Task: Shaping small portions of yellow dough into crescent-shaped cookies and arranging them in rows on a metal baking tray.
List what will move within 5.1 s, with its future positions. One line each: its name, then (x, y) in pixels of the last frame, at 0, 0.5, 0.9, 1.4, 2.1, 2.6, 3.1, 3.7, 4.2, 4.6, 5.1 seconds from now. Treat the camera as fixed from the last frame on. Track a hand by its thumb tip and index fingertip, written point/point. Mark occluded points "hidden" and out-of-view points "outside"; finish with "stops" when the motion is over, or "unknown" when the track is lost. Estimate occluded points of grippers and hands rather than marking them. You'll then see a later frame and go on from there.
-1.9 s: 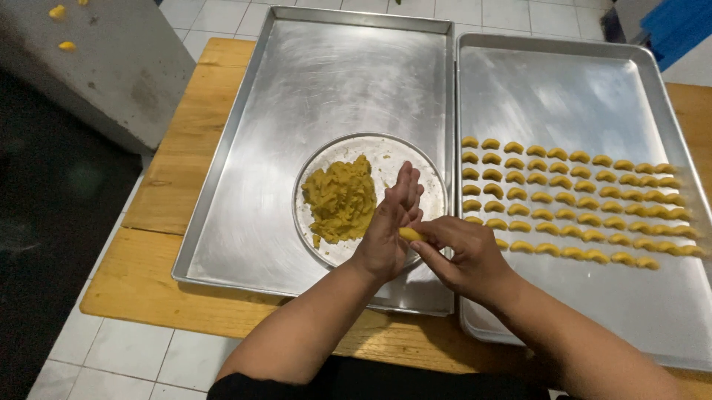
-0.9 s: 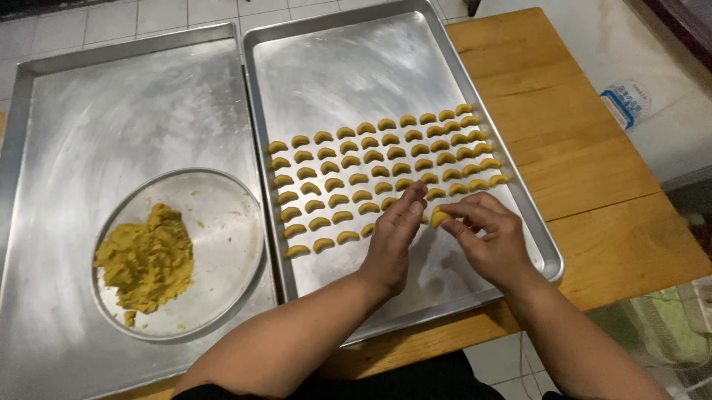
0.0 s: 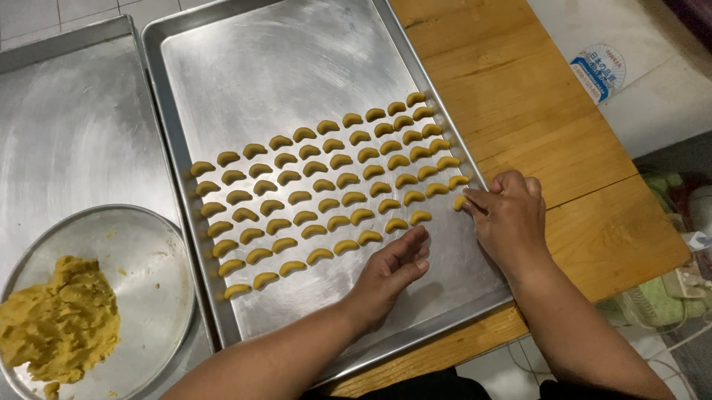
yellow crescent dough piece: (459, 202) (461, 202) (455, 221) hidden hidden hidden hidden hidden hidden hidden hidden
yellow crescent dough piece: hidden hidden hidden hidden hidden (28, 346) outside outside (8, 365) hidden hidden
left hand: (425, 267)/(421, 228) (424, 265)/(419, 228) (317, 246)/(316, 223) outside outside outside/(39, 271) outside outside outside outside outside
right hand: (467, 204)/(467, 194) (467, 208)/(465, 188) (377, 214)/(362, 202) (158, 284)/(138, 281) (83, 296)/(77, 295) (22, 349)/(11, 333) (73, 310)/(55, 297) (63, 302)/(62, 295) outside/(10, 283) outside outside

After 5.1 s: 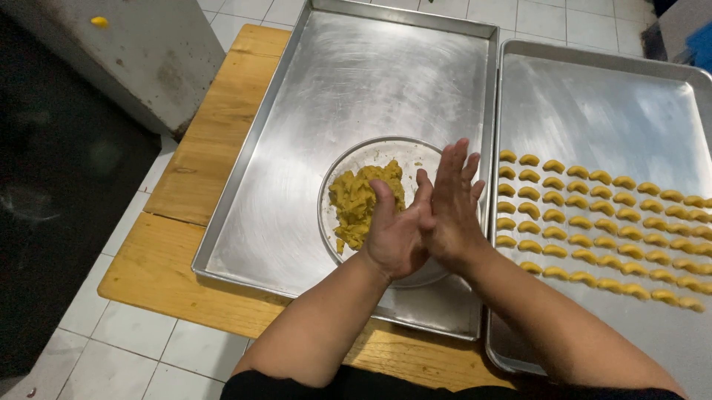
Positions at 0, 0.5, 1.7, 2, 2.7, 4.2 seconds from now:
left hand: (360, 182)/(444, 160) (365, 186)/(442, 163) (376, 214)/(437, 177) (374, 204)/(439, 167) (371, 223)/(429, 172) (376, 187)/(409, 157)
right hand: (425, 223)/(448, 149) (429, 225)/(455, 146) (391, 320)/(400, 202) (443, 214)/(480, 141) (398, 287)/(420, 186) (422, 231)/(419, 217)

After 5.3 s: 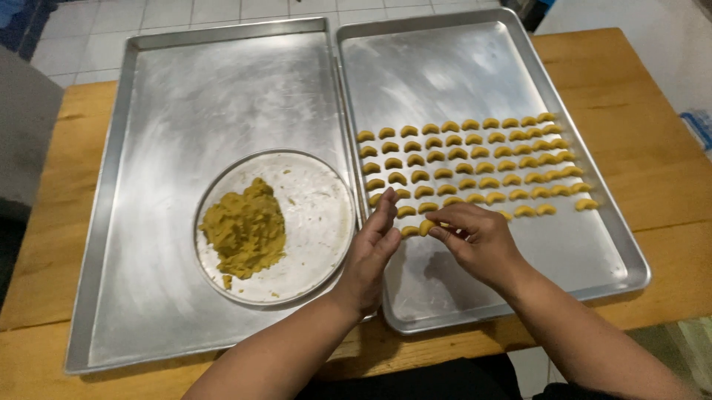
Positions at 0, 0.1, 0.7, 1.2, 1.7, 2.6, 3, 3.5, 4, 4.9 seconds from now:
yellow crescent dough piece: (426, 227) (456, 223) (566, 209) (558, 208) (575, 201) hidden hidden hidden hidden hidden
left hand: (396, 231)/(390, 190) (442, 225)/(429, 190) (528, 250)/(533, 220) (529, 247)/(531, 219) (516, 234)/(516, 212) (189, 206)/(184, 190) (206, 204)/(206, 189) (209, 203)/(212, 190) (210, 204)/(212, 190) (182, 212)/(242, 205)
right hand: (429, 226)/(426, 214) (460, 225)/(461, 214) (570, 210)/(572, 199) (563, 211)/(564, 198) (575, 191)/(573, 180) (275, 224)/(254, 204) (265, 217)/(256, 207) (253, 215)/(261, 207) (273, 210)/(270, 204) (236, 210)/(228, 202)

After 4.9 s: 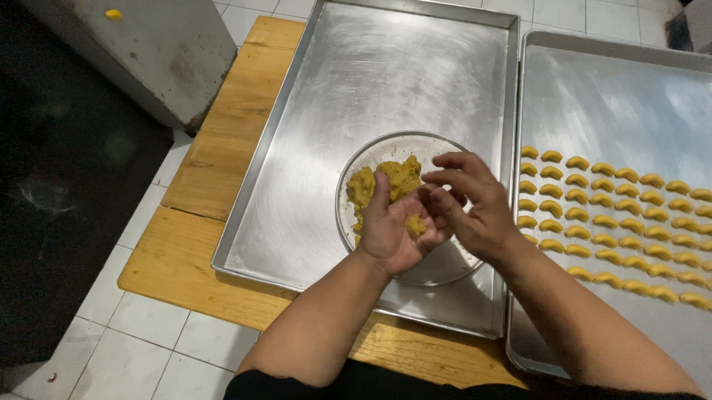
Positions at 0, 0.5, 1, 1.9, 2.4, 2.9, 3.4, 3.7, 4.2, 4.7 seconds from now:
left hand: (373, 172)/(438, 186) (363, 177)/(448, 185) (376, 179)/(472, 176) (360, 188)/(436, 172) (367, 191)/(435, 174) (348, 187)/(432, 153) (381, 198)/(439, 158) (374, 199)/(438, 159) (373, 196)/(433, 158) (372, 190)/(462, 160)
right hand: (433, 190)/(422, 178) (413, 218)/(430, 135) (404, 239)/(432, 141) (421, 222)/(446, 153) (419, 237)/(447, 160) (409, 223)/(434, 146) (412, 244)/(453, 155) (412, 232)/(444, 154) (408, 230)/(442, 153) (400, 235)/(438, 157)

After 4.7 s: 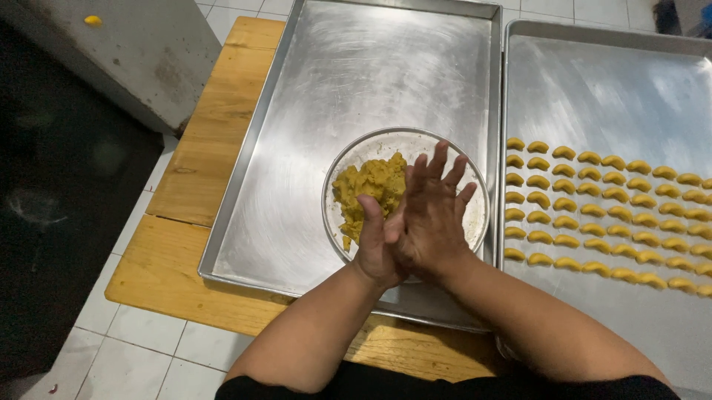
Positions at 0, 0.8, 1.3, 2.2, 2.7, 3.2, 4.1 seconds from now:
yellow crescent dough piece: hidden (411, 240) (501, 267) outside outside outside outside
left hand: (352, 190)/(442, 157) (355, 194)/(423, 166) (470, 239)/(478, 199) outside outside outside (676, 263)/(682, 234)
right hand: (384, 233)/(420, 154) (415, 243)/(414, 233) (492, 263)/(491, 254) outside outside outside outside

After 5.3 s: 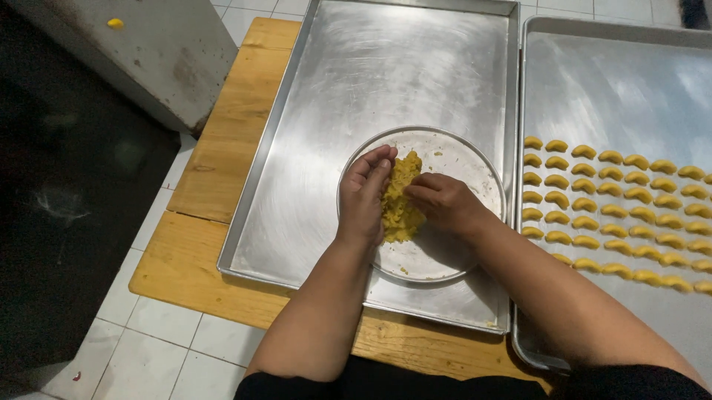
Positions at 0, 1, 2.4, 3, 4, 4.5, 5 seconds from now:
left hand: (388, 163)/(389, 149) (392, 165)/(431, 162) (358, 177)/(425, 165) (358, 181)/(424, 164) (355, 177)/(440, 168) (355, 174)/(446, 167) (365, 170)/(446, 161)
right hand: (408, 199)/(405, 192) (399, 219)/(395, 199) (372, 270)/(354, 176) (387, 296)/(383, 208) (396, 271)/(413, 185) (391, 269)/(405, 182) (389, 266)/(403, 181)

